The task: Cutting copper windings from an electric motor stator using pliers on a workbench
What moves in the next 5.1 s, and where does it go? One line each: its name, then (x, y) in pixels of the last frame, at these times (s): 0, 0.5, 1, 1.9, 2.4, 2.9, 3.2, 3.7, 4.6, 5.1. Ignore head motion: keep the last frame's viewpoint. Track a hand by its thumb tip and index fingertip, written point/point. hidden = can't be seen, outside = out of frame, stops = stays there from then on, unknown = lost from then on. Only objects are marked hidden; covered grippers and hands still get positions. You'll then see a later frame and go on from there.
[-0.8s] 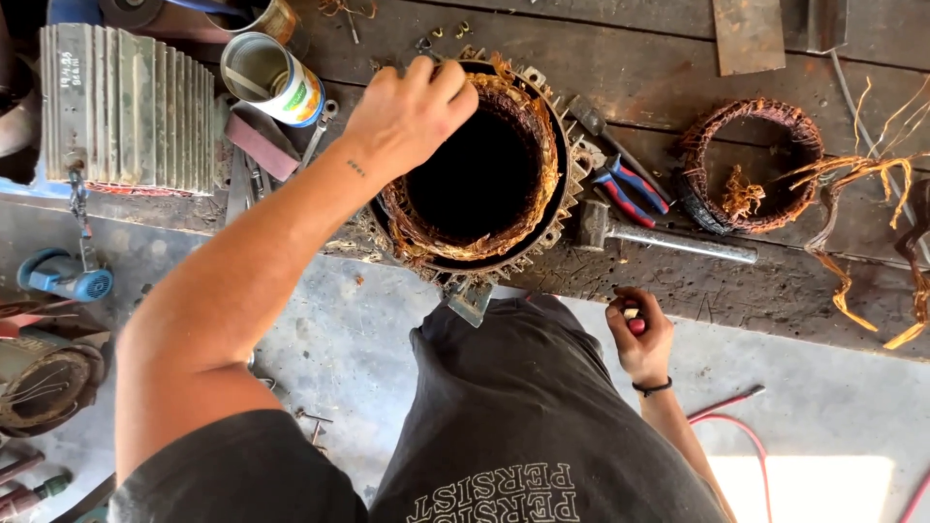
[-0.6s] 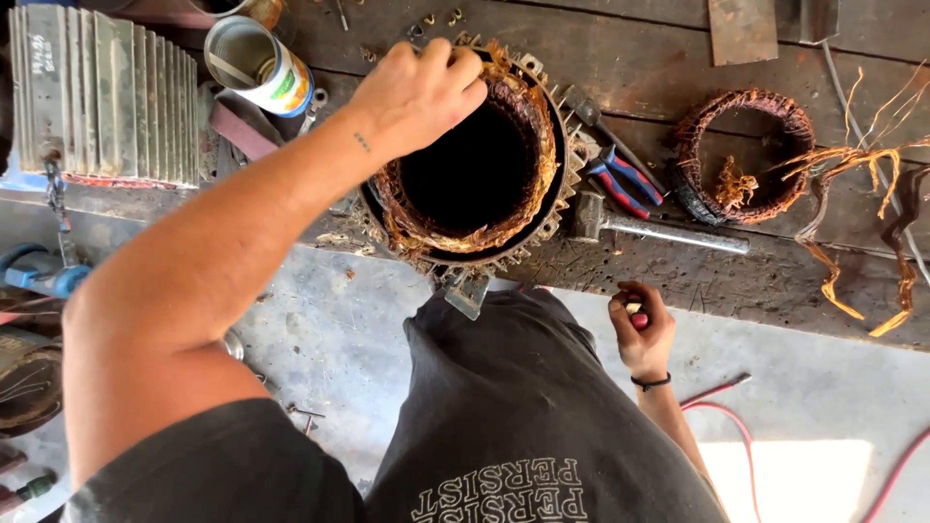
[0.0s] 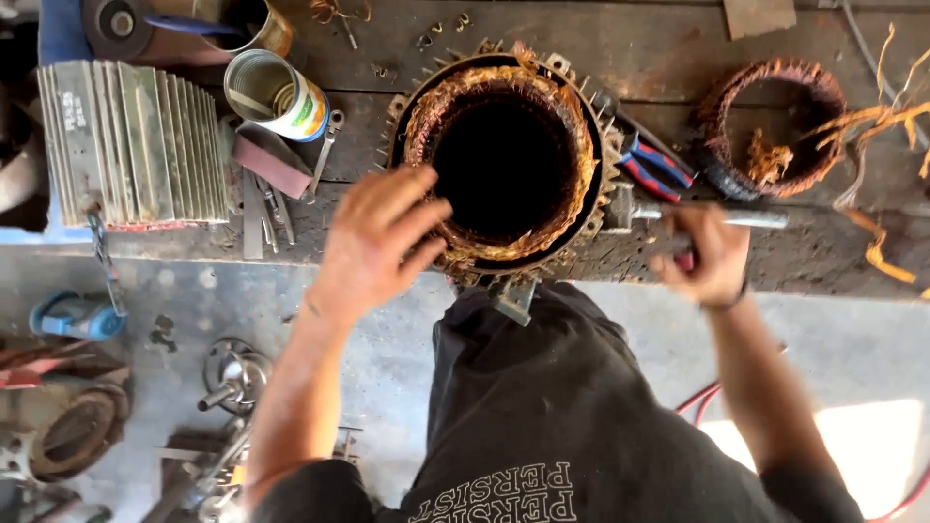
electric motor stator with copper windings in finned housing: (501, 163) (501, 163) (501, 163) (501, 163) (501, 163) (501, 163) (501, 163) (501, 163) (495, 151) (539, 153)
red-handled cutting pliers: (683, 257) (683, 162) (672, 158) stops
left hand: (445, 236)/(442, 201) (450, 249)/(449, 242) (519, 315)/(518, 314) (430, 234)/(441, 221) (485, 239)/(482, 236) (451, 224)/(454, 222) (452, 246)/(455, 241) (497, 257)/(479, 226) (605, 217)/(573, 171) (609, 248)/(598, 190)
right hand: (647, 257)/(664, 217) (627, 175)/(636, 155) (544, 289)/(555, 254) (513, 247)/(512, 232) (519, 255)/(521, 243) (506, 248)/(519, 236) (527, 243)/(535, 239) (690, 236)/(687, 215) (609, 122)/(603, 112) (645, 186)/(634, 183)

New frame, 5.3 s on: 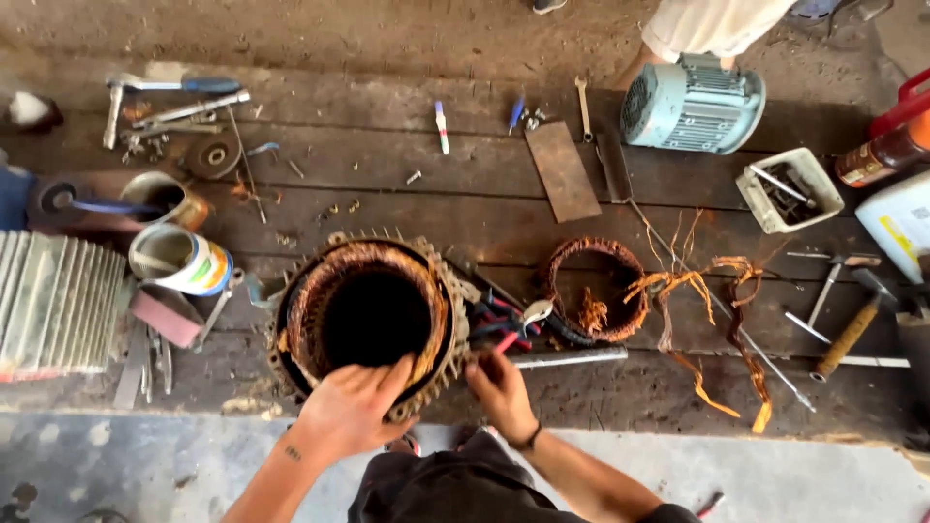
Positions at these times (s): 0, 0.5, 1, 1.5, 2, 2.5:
electric motor stator with copper windings in finned housing: (371, 320) (345, 299) (340, 302) (328, 340) (361, 328) (343, 333)
left hand: (419, 418)/(409, 355) (342, 405)/(352, 357) (310, 411)/(302, 362) (223, 439)/(256, 376) (191, 349)/(209, 308) (261, 393)/(241, 359)
right hand: (468, 368)/(468, 362) (470, 296)/(463, 287) (447, 254)/(429, 252) (448, 330)/(441, 317) (444, 361)/(445, 374) (434, 376)/(439, 374)

